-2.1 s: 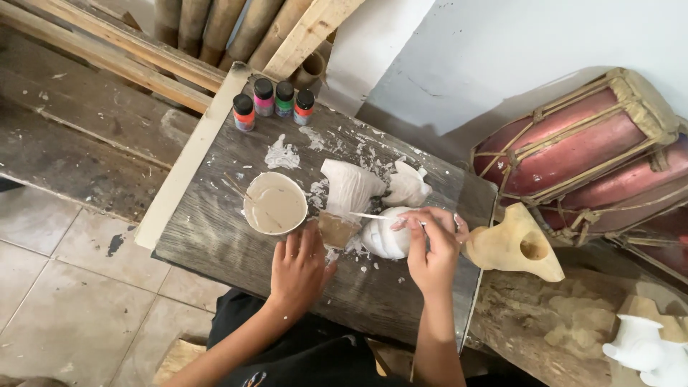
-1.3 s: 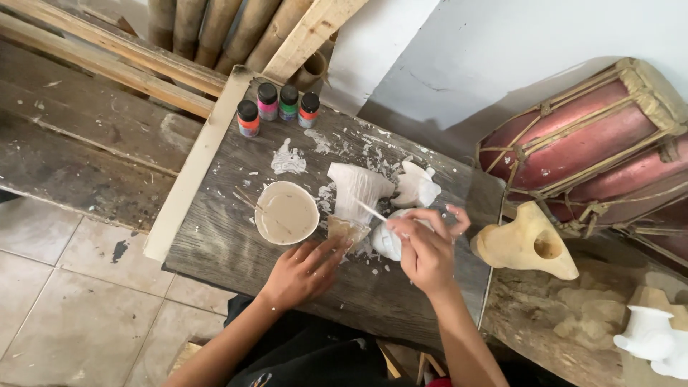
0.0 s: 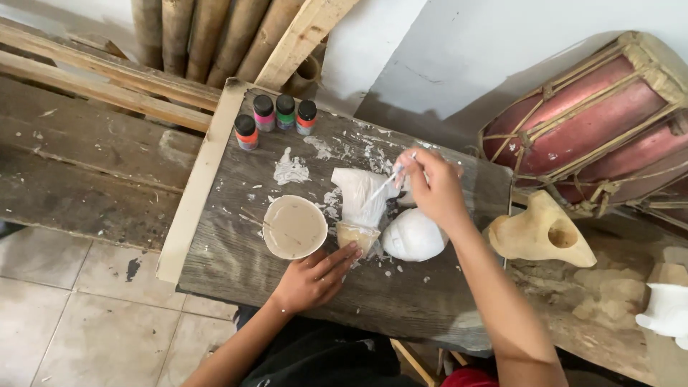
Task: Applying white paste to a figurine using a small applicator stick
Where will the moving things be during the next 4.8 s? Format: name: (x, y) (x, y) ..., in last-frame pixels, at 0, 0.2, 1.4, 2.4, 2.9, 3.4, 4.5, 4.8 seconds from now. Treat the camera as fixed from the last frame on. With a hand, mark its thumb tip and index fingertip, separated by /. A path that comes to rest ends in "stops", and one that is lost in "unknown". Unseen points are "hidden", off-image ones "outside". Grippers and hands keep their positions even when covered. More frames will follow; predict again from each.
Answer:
thin white applicator stick: (389, 180) (379, 159) (395, 152) (403, 161) (407, 206) (406, 159) (413, 189) (408, 216)
left hand: (341, 271)/(360, 257) (340, 271)/(358, 257) (339, 270)/(357, 257) (349, 263)/(362, 235) stops
right hand: (403, 162)/(397, 166) (391, 131)/(386, 140) (417, 129)/(407, 137) (425, 144)/(416, 153) (428, 190)/(419, 201) (427, 142)/(420, 147) (440, 188)/(429, 196) (434, 206)/(425, 214)

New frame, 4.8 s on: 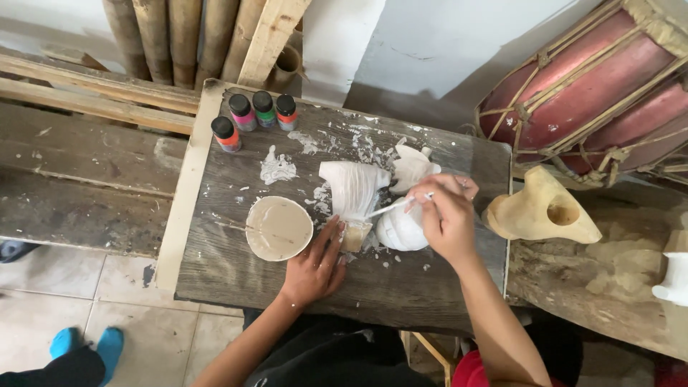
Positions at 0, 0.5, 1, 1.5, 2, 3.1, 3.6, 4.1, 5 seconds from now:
thin white applicator stick: (398, 205) (408, 175) (402, 213) (394, 199) (392, 197) (386, 205) (380, 140) (366, 212) (362, 200)
right hand: (424, 194)/(415, 202) (435, 168)/(425, 176) (435, 203)/(424, 212) (421, 186)/(411, 194) (416, 193)/(405, 204) (411, 195)/(400, 207) (401, 107)/(394, 124) (385, 217)/(371, 223) (371, 204)/(363, 206)

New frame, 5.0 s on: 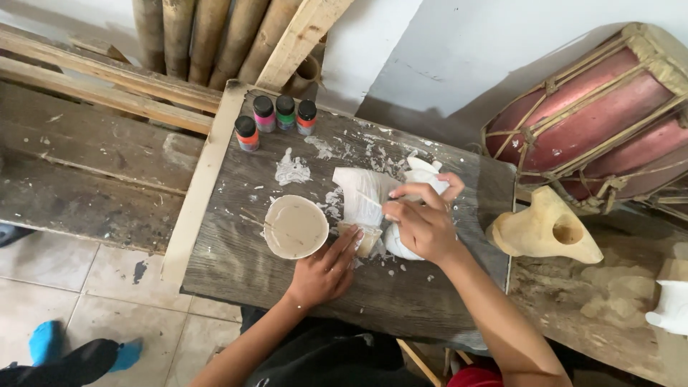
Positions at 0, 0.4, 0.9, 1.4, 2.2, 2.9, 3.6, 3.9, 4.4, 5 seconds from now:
thin white applicator stick: (380, 205) (396, 170) (400, 194) (423, 171) (422, 181) (425, 187) (479, 199) (509, 193) (475, 203) (459, 231)
left hand: (351, 260)/(365, 235) (346, 262)/(364, 236) (349, 263)/(365, 237) (352, 263)/(364, 238) (350, 262)/(363, 238) (350, 262)/(363, 239) (350, 262)/(361, 240) (349, 262)/(361, 240) (351, 276)/(363, 258) (392, 286)/(409, 281)
right hand: (389, 209)/(380, 211) (421, 143)/(409, 159) (418, 192)/(412, 204) (452, 154)/(436, 164) (451, 178)/(437, 182) (449, 183)/(437, 187) (531, 213)/(518, 214) (524, 210)/(517, 204) (532, 243)/(520, 234) (479, 258)/(475, 250)

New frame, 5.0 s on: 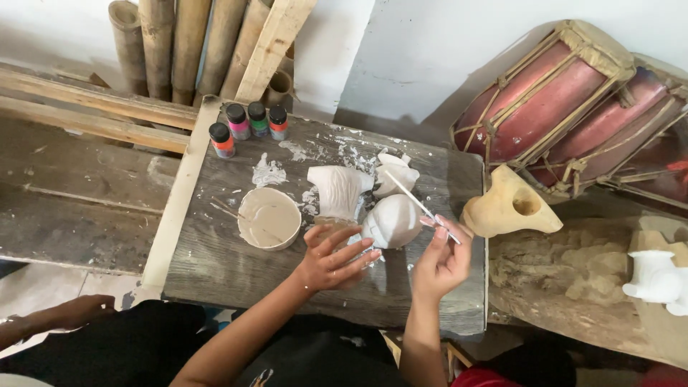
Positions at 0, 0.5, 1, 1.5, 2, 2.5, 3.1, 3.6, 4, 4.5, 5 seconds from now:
thin white applicator stick: (421, 206) (403, 226) (377, 214) (369, 212) (372, 210) (377, 183) (378, 184) (373, 160) (371, 203) (354, 154) (356, 189)
left hand: (364, 266)/(379, 258) (343, 267)/(348, 265) (344, 263)/(351, 260) (340, 262)/(351, 258) (336, 262)/(350, 256) (337, 260)/(350, 254) (337, 259)/(349, 253) (337, 261)/(348, 255) (335, 263)/(346, 256) (333, 263)/(342, 256) (331, 263)/(340, 257)
right hand: (442, 229)/(438, 223) (433, 231)/(425, 229) (400, 213)/(393, 217) (397, 209)/(388, 215) (405, 205)/(399, 210) (398, 177)/(393, 182) (397, 177)/(392, 185) (390, 152)/(387, 157) (392, 197)/(388, 205) (369, 139)/(366, 146) (365, 176)/(362, 188)

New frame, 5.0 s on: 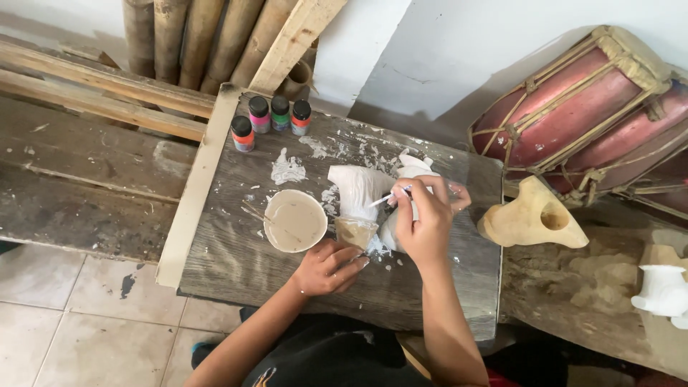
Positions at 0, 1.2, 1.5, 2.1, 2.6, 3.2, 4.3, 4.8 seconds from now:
thin white applicator stick: (388, 198) (384, 184) (393, 150) (398, 185) (408, 181) (410, 163) (407, 174) (395, 214)
right hand: (400, 186)/(395, 197) (401, 165)/(398, 177) (409, 129)/(406, 136) (415, 163)/(414, 172) (424, 174)/(421, 180) (430, 154)/(423, 159) (427, 168)/(420, 171) (415, 205)/(408, 215)

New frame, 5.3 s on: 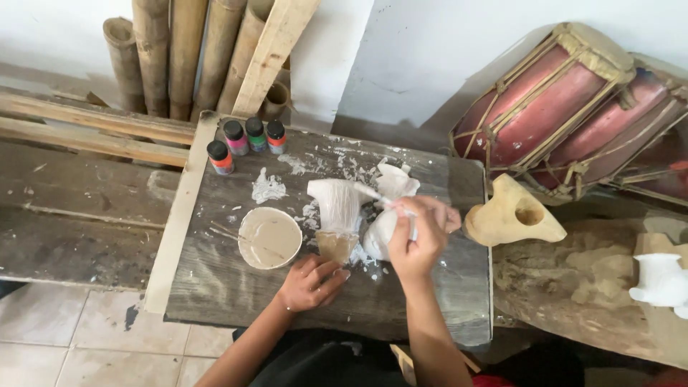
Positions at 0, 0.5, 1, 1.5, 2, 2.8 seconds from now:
thin white applicator stick: (385, 200) (387, 217) (377, 234) (276, 232) (299, 224) (378, 182)
right hand: (405, 207)/(396, 207) (407, 224)/(395, 223) (404, 241)/(396, 240) (283, 230)/(282, 231) (316, 219)/(306, 219) (401, 160)/(396, 166)

